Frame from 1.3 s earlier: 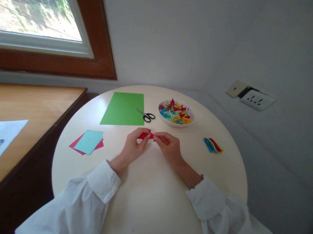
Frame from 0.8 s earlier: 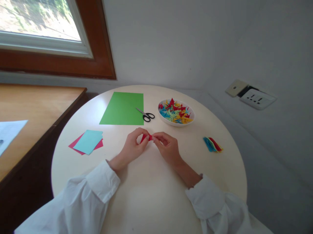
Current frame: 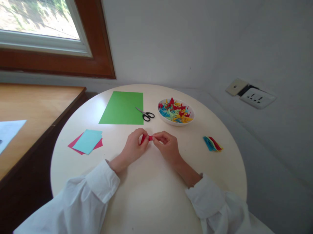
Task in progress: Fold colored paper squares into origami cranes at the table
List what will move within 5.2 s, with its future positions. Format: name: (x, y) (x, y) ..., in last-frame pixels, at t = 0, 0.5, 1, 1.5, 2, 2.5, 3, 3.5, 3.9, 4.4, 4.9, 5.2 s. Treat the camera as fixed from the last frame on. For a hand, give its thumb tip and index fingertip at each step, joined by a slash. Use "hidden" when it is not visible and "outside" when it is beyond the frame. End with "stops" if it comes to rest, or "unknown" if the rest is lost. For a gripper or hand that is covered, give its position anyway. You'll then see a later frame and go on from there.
red folded origami paper: (148, 138) (148, 139) (149, 139) (149, 138) (149, 138) (149, 139) (150, 136) (150, 136) (152, 135) (152, 135) (153, 132) (153, 131)
left hand: (146, 138)/(148, 139) (146, 138)/(147, 140) (145, 139)/(150, 134) (145, 139)/(150, 134) (145, 139)/(150, 134) (146, 139)/(150, 134) (147, 139)/(149, 134) (149, 141)/(151, 136) (151, 137)/(148, 132) stops
right hand: (153, 139)/(153, 139) (152, 139)/(153, 139) (153, 138)/(153, 138) (153, 136)/(156, 134) (153, 136)/(155, 133) (152, 138)/(152, 132) (155, 135)/(155, 131) (153, 136)/(153, 132) (154, 137)/(153, 133) (153, 136)/(153, 136) (152, 137)/(149, 137) (153, 137)/(147, 136)

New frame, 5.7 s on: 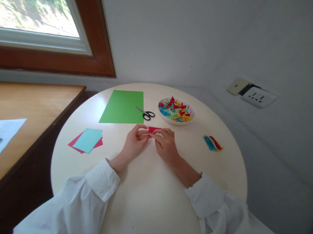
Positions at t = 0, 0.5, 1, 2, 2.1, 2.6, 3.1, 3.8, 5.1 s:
red folded origami paper: (153, 130) (154, 134) (154, 136) (152, 137) stops
left hand: (151, 137)/(148, 129) (150, 140)/(150, 128) (152, 140)/(149, 127) (151, 136)/(153, 136) (151, 135)/(152, 137) (151, 134)/(152, 136) (150, 133)/(149, 136) (149, 132)/(147, 137) (154, 134)/(151, 141)
right hand: (158, 137)/(147, 136) (156, 133)/(157, 132) (156, 136)/(155, 135) (153, 138)/(153, 137) (154, 137)/(153, 139) (153, 137)/(152, 138) (154, 135)/(154, 136) (153, 134)/(154, 142) (155, 135)/(155, 142)

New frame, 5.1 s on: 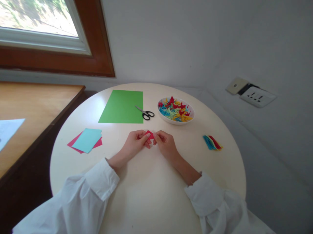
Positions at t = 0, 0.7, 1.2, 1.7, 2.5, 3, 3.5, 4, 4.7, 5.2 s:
left hand: (153, 134)/(151, 141) (154, 139)/(152, 146) (152, 134)/(152, 142) (150, 132)/(149, 138) (151, 136)/(151, 133) (151, 134)/(151, 135) (152, 134)/(150, 135) (150, 133)/(150, 135) (152, 134)/(151, 137) (153, 135)/(150, 135)
right hand: (154, 134)/(155, 142) (154, 134)/(154, 137) (153, 134)/(153, 133) (153, 134)/(154, 131) (151, 135)/(151, 131) (153, 135)/(151, 133) (154, 134)/(154, 135) (153, 136)/(153, 133) (155, 133)/(155, 135) (155, 133)/(155, 135)

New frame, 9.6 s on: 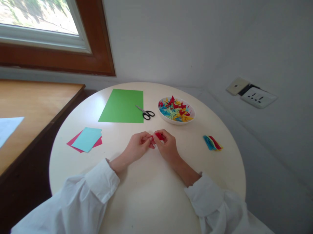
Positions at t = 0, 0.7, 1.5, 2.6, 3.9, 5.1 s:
red folded origami paper: (157, 136) (155, 136) (151, 132) (148, 134) (147, 137) (147, 137)
left hand: (154, 139)/(155, 143) (153, 137)/(152, 142) (153, 133)/(148, 133) (149, 135)/(151, 133) stops

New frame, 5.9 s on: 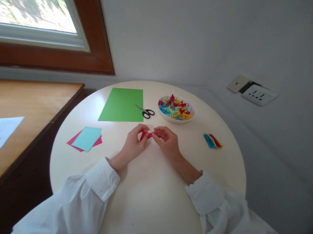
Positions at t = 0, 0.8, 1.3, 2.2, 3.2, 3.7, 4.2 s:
red folded origami paper: (148, 135) (148, 135) (149, 134) (148, 136) (150, 133) (152, 133) (153, 132)

